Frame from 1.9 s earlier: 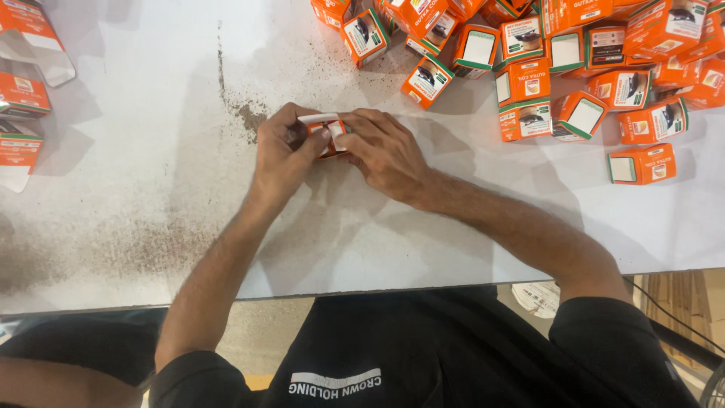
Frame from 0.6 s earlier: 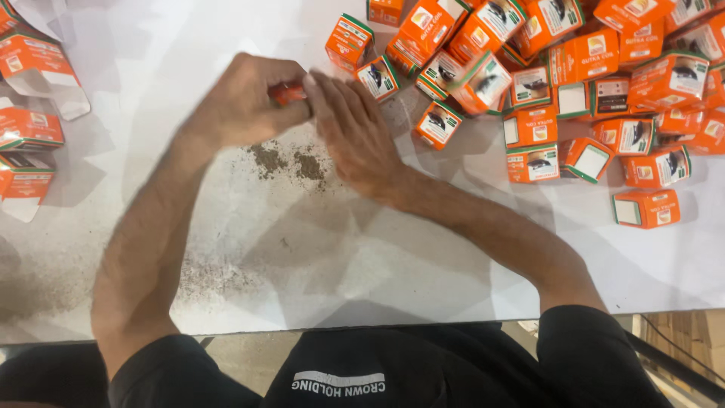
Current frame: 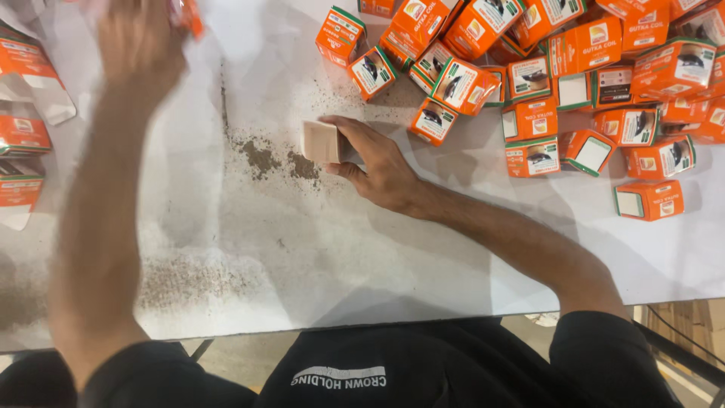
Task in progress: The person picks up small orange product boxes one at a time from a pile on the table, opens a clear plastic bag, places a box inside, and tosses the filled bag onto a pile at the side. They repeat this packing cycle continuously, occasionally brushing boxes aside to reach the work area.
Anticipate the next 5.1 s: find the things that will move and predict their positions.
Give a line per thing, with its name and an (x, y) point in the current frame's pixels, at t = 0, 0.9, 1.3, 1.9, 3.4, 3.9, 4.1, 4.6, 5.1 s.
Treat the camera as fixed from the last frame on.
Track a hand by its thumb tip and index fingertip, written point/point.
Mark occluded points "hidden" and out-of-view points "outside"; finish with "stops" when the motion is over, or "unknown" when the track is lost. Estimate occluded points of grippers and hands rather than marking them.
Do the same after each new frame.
small orange product box: (322, 142) (331, 160) (330, 165) (342, 167) (362, 40) stops
small orange product box: hidden (123, 66) (123, 66) (123, 66) (329, 166) (340, 176) (339, 172) (337, 163) (339, 171)
orange plastic pouch: (188, 17) (333, 168) (332, 174) hidden hidden hidden hidden hidden hidden
orange plastic pouch: hidden hidden hidden hidden (189, 12) (350, 184) (343, 177) (340, 169) hidden
left hand: (163, 2)/outside (333, 163)/(321, 142) (311, 169)/(326, 160) (343, 185)/(336, 177) (185, 18)/(170, 5) (342, 179)/(337, 170) (339, 182)/(339, 172) (333, 155)/(325, 152) (335, 165)/(335, 147)
right hand: (327, 169)/(328, 118) (353, 193)/(353, 146) (354, 188)/(337, 165) (363, 187)/(361, 161) (339, 191)/(337, 144) (361, 194)/(350, 153) (357, 193)/(352, 151) (355, 191)/(346, 158) (356, 193)/(356, 176)

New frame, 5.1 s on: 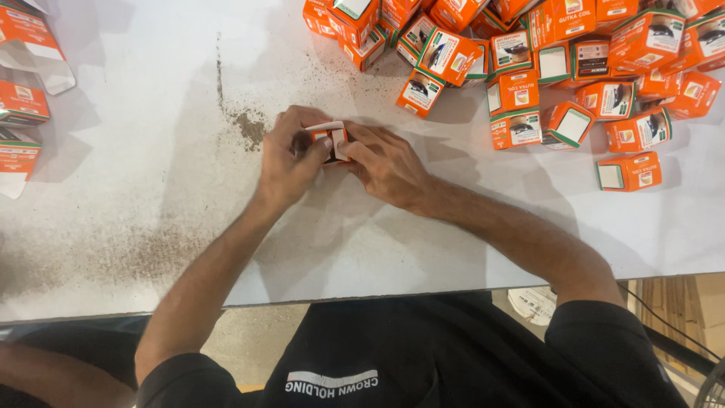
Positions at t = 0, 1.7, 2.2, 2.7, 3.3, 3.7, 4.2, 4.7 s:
small orange product box: (328, 143) (442, 127) stops
small orange product box: hidden hidden (344, 104) (326, 130) (354, 156) (348, 156) (342, 150) (341, 155)
orange plastic pouch: hidden hidden hidden hidden (278, 57) (344, 160) (344, 153) hidden
right hand: (346, 169)/(345, 150) (366, 153)/(376, 107) (345, 136)/(362, 76) (332, 162)/(339, 107) (356, 182)/(361, 140) (362, 181)/(358, 141) (356, 178)/(361, 130) (355, 178)/(347, 148)

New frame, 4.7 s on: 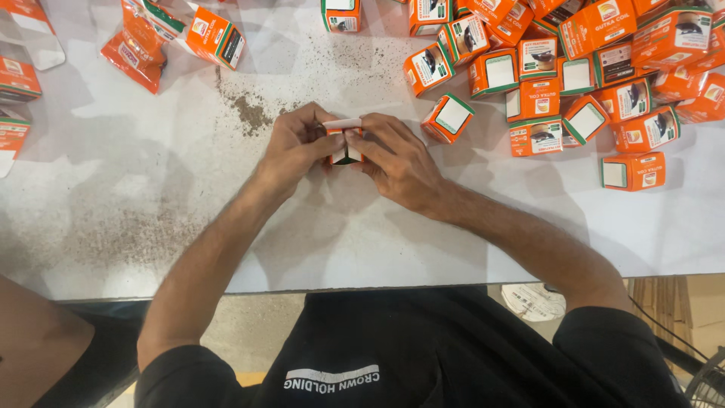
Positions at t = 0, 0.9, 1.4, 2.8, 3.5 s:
small orange product box: (214, 37) (214, 37) (214, 37) (338, 129) (335, 137)
left hand: (334, 137)/(337, 131) (348, 171)/(336, 163) (355, 166)/(343, 158) unknown
right hand: (356, 167)/(350, 136) (363, 166)/(362, 119) (362, 170)/(357, 121) (343, 157)/(345, 108) (346, 165)/(347, 119)

